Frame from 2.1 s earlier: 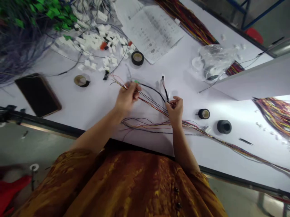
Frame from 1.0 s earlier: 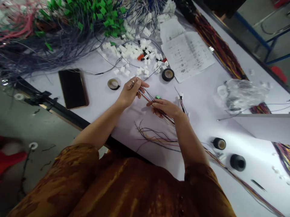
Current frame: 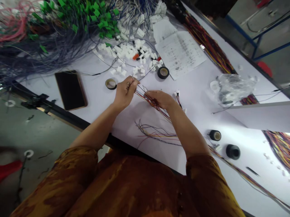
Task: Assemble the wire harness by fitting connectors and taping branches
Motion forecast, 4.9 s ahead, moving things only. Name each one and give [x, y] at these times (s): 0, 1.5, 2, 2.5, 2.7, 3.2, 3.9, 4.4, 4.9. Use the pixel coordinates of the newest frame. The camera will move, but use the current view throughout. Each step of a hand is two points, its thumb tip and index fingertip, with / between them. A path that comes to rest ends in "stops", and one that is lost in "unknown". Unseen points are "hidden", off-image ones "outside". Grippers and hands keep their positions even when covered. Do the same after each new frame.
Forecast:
multicolored wire harness: [179, 122] [185, 125] stops
white plastic connector: hidden hidden [137, 85] [134, 87] [136, 87] [136, 87] [138, 92] [135, 90] [136, 88]
left hand: [139, 80]/[139, 86] [121, 70]/[122, 67] [139, 86]/[138, 86] [135, 83]/[136, 86] [136, 87]/[136, 86] [136, 86]/[136, 84] [140, 90]/[136, 92] [137, 84]/[133, 90] [138, 84]/[134, 89]
right hand: [144, 91]/[146, 97] [145, 87]/[145, 87] [141, 88]/[143, 90] [142, 88]/[142, 90] [140, 89]/[141, 92] [142, 89]/[142, 91] [140, 93]/[142, 95] [141, 90]/[143, 96] [140, 89]/[139, 91]

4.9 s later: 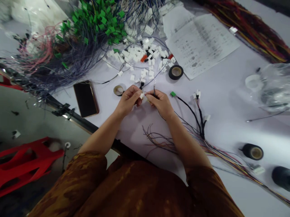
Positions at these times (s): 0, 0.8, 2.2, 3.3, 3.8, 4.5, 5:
left hand: [143, 91]/[140, 95] [143, 89]/[141, 97] [147, 95]/[143, 100] [143, 90]/[143, 96] [147, 94]/[143, 100] [145, 95]/[144, 94] [144, 92]/[143, 97]
right hand: [146, 96]/[146, 96] [147, 98]/[148, 100] [147, 99]/[150, 102] [148, 97]/[149, 100] [147, 98]/[151, 102] [145, 96]/[147, 103] [149, 94]/[150, 97]

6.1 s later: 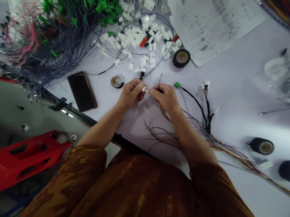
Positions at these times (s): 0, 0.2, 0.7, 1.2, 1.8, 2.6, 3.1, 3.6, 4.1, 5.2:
left hand: [144, 83]/[144, 88] [146, 85]/[145, 90] [145, 84]/[144, 89] [144, 85]/[142, 87] [140, 78]/[143, 85] [145, 82]/[145, 88] [144, 84]/[144, 85] [144, 82]/[142, 88] [143, 82]/[140, 88] [147, 87]/[144, 91]
right hand: [148, 90]/[153, 95] [149, 90]/[152, 95] [149, 88]/[150, 96] [145, 91]/[147, 99] [150, 88]/[153, 91] [148, 91]/[150, 97] [148, 89]/[151, 97] [149, 88]/[150, 93] [148, 90]/[150, 97] [149, 91]/[150, 96]

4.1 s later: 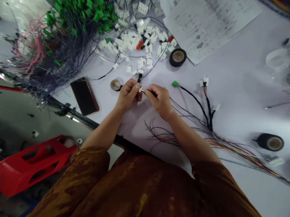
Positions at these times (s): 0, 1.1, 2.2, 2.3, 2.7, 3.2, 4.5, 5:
multicolored wire harness: [210, 132] [208, 132] [205, 133] [209, 135] [209, 145] [212, 142] [204, 140] [203, 141]
white plastic connector: [141, 90] [144, 92] [133, 85] [133, 85] [127, 92] [127, 101] [126, 108] [126, 109]
left hand: [140, 83]/[138, 90] [145, 87]/[142, 91] [133, 79]/[131, 85] [132, 80]/[129, 85] [125, 86]/[123, 90] [126, 97]/[126, 100] [132, 108]/[128, 108] [133, 109]/[131, 109]
right hand: [146, 91]/[148, 97] [147, 92]/[148, 97] [173, 91]/[172, 92] [184, 93]/[182, 94] [163, 103]/[163, 109] [199, 86]/[195, 91] [172, 106]/[168, 105] [161, 100]/[159, 101]

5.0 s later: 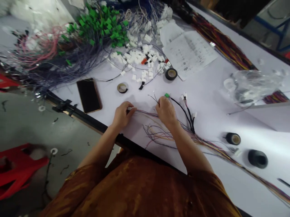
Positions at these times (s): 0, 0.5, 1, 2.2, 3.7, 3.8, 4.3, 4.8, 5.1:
multicolored wire harness: [191, 134] [194, 133] [196, 131] [196, 131] [196, 131] [196, 131] [196, 135] [198, 137] [198, 141]
small white plastic connector: hidden hidden [139, 75] [155, 101] [155, 100] [154, 99] [150, 97] [146, 102] [146, 105]
black tape roll: [233, 139] [233, 139] [233, 139] [233, 139] [233, 139] [233, 139] [233, 139] [234, 137] [220, 122]
left hand: [136, 109]/[133, 109] [129, 84]/[129, 83] [140, 80]/[141, 78] [155, 100]/[153, 101] [155, 100]/[153, 101] [155, 99]/[153, 101] [153, 97]/[152, 97] [144, 98]/[147, 100] [148, 103]/[147, 103]
right hand: [159, 104]/[158, 104] [162, 96]/[162, 98] [160, 99]/[158, 97] [156, 102]/[157, 104] [156, 101]/[157, 103] [157, 101]/[158, 104] [159, 104]/[157, 106] [232, 134]/[238, 138] [220, 121]/[222, 123]

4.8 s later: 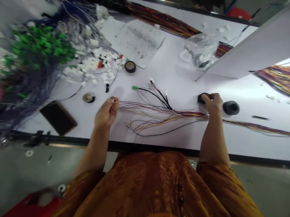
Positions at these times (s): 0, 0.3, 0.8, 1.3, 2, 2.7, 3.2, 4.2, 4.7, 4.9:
multicolored wire harness: [171, 112] [168, 114] [165, 116] [165, 116] [168, 115] [171, 117] [171, 119] [171, 118] [172, 121] [171, 122]
white plastic connector: hidden hidden hidden [112, 105] [117, 98] [113, 110] [110, 107] [121, 120] [115, 100] [142, 122]
small white plastic connector: [113, 101] [111, 102] hidden hidden hidden hidden hidden [113, 106] [112, 98] [124, 91]
black tape roll: [204, 98] [183, 91] [124, 96] [122, 99] [138, 102] [141, 103] [143, 104] [141, 106] [140, 111] [140, 112]
left hand: [110, 98]/[112, 98] [110, 100]/[112, 101] [109, 99]/[111, 101] [113, 103]/[113, 104] [120, 102]/[120, 100] [128, 106]/[131, 106] [125, 105]/[128, 109] [139, 119]/[138, 117] [137, 107]/[137, 107] [144, 122]/[146, 118]
right hand: [203, 97]/[208, 98] [184, 90]/[186, 91] [121, 93]/[122, 89] [124, 96]/[126, 94] [140, 99]/[139, 95] [139, 103]/[139, 98] [144, 104]/[146, 99] [141, 104]/[142, 100] [147, 121]/[142, 117] [141, 108]/[140, 110]

